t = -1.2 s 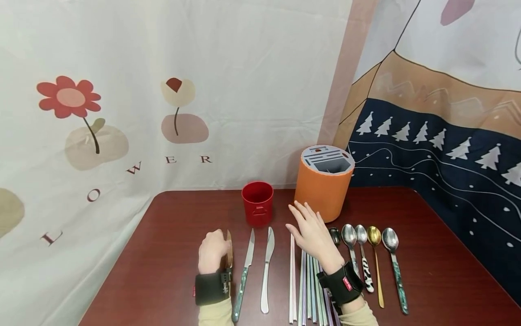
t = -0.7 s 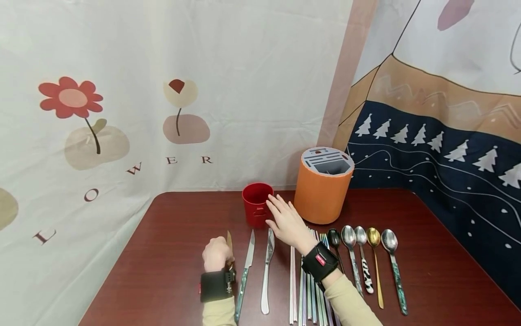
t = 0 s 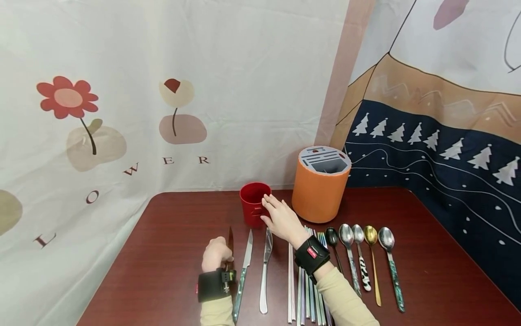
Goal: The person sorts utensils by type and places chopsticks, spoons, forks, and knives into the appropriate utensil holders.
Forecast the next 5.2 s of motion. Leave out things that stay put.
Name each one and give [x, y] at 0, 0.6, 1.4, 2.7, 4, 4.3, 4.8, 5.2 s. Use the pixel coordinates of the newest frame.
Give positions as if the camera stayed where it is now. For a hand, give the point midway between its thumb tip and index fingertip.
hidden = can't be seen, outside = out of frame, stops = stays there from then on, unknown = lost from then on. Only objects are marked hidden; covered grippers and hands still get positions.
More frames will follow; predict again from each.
gold table knife: [230, 254] [225, 248] [233, 209] [242, 202] hidden hidden hidden hidden
knife with green marbled handle: [244, 272] [244, 272] [244, 272] [244, 272] [244, 272] [244, 272] [244, 272] [248, 258]
left hand: [230, 260] [225, 239] [235, 210] [246, 201] [249, 209] [245, 218] [245, 251] [249, 261]

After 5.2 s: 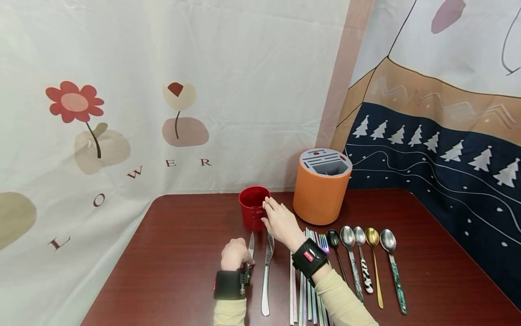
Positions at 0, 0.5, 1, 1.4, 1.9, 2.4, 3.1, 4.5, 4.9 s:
knife with green marbled handle: [250, 256] [251, 252] [250, 255] [246, 251] [243, 249] [240, 235] [238, 208] [243, 204] [246, 204]
left hand: [251, 263] [253, 264] [250, 260] [247, 255] [248, 244] [244, 228] [240, 210] [243, 202] [247, 204]

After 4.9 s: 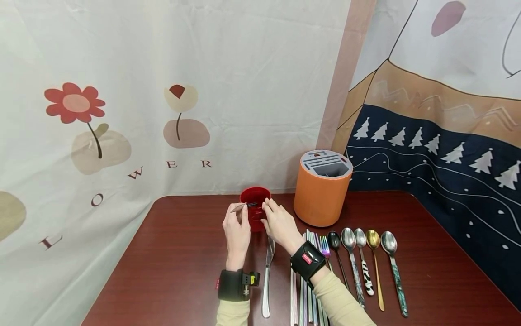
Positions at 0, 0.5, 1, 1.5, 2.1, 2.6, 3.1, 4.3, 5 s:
silver table knife: [266, 273] [266, 273] [266, 273] [266, 273] [266, 273] [266, 273] [268, 272] [255, 264] [242, 250]
left hand: [247, 206] [251, 208] [250, 214] [256, 231] [264, 258] [269, 266] [270, 266] [258, 263] [242, 248]

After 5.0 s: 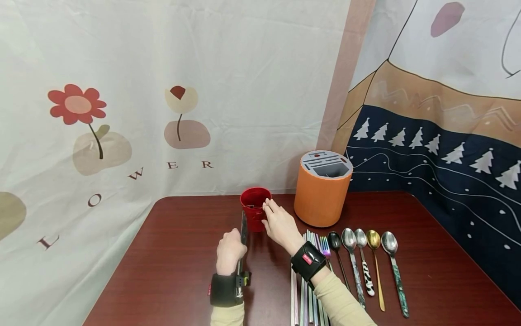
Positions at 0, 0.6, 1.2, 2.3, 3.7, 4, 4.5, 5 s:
silver table knife: [243, 250] [237, 221] [232, 207] [239, 205] [251, 203] stops
left hand: [242, 247] [236, 225] [236, 208] [240, 204] [246, 206] [248, 206] [248, 205] [249, 202]
right hand: [264, 213] [264, 213] [264, 213] [264, 213] [264, 213] [264, 214] [284, 211] [323, 211]

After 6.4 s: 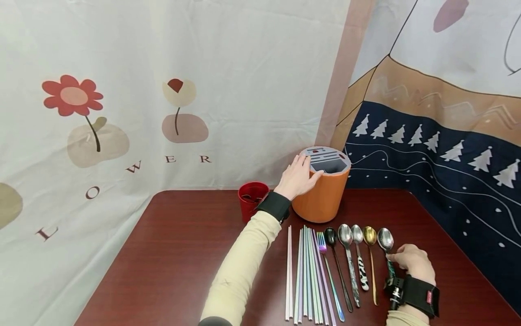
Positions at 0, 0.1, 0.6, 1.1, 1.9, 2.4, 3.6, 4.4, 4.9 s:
large spoon with green marbled handle: [391, 266] [391, 266] [391, 265] [393, 261] [397, 253] [419, 229] [408, 203] [379, 167] [354, 162]

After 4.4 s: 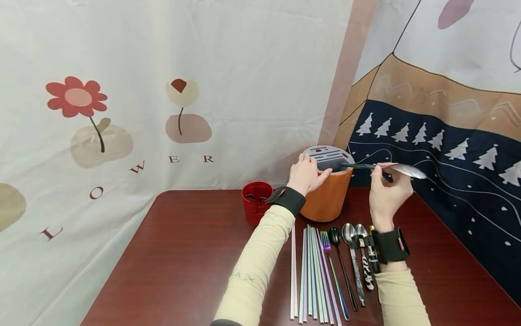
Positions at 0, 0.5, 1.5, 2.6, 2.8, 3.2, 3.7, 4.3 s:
large spoon with green marbled handle: [384, 167] [358, 162] [350, 166] [354, 163] stops
gold spoon: [374, 232] [374, 232] [374, 232] [374, 232] [374, 232] [374, 232] [379, 262] [386, 254]
right hand: [384, 165] [362, 155] [356, 167] [365, 203] [369, 213] [381, 248] [381, 252] [388, 246]

